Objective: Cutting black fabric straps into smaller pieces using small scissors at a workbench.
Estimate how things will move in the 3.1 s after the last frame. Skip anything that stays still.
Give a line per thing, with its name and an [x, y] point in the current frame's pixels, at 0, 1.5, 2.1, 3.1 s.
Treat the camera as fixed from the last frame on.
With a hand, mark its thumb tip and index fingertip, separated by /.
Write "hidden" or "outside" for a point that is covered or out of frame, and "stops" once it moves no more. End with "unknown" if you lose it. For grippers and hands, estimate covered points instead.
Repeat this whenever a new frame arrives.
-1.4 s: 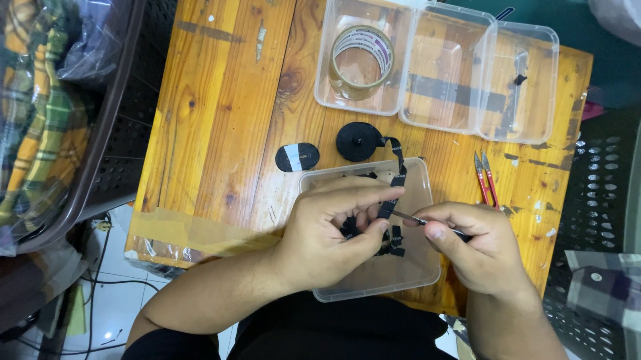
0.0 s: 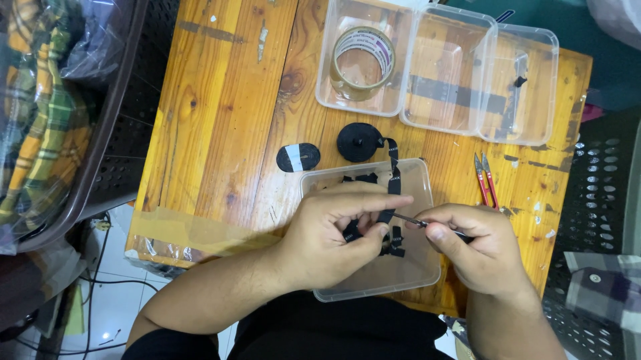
black thread snips: [431, 226] [455, 206] [448, 221] [471, 202]
black fabric strap: [395, 182] [405, 186] [410, 190] [412, 196]
left hand: [387, 224]/[410, 200] [404, 236]/[414, 219] [409, 241]/[419, 233] [418, 254]/[393, 246]
right hand: [429, 228]/[414, 223] [469, 214]/[442, 208] [466, 223]/[438, 224] [415, 228]/[456, 233]

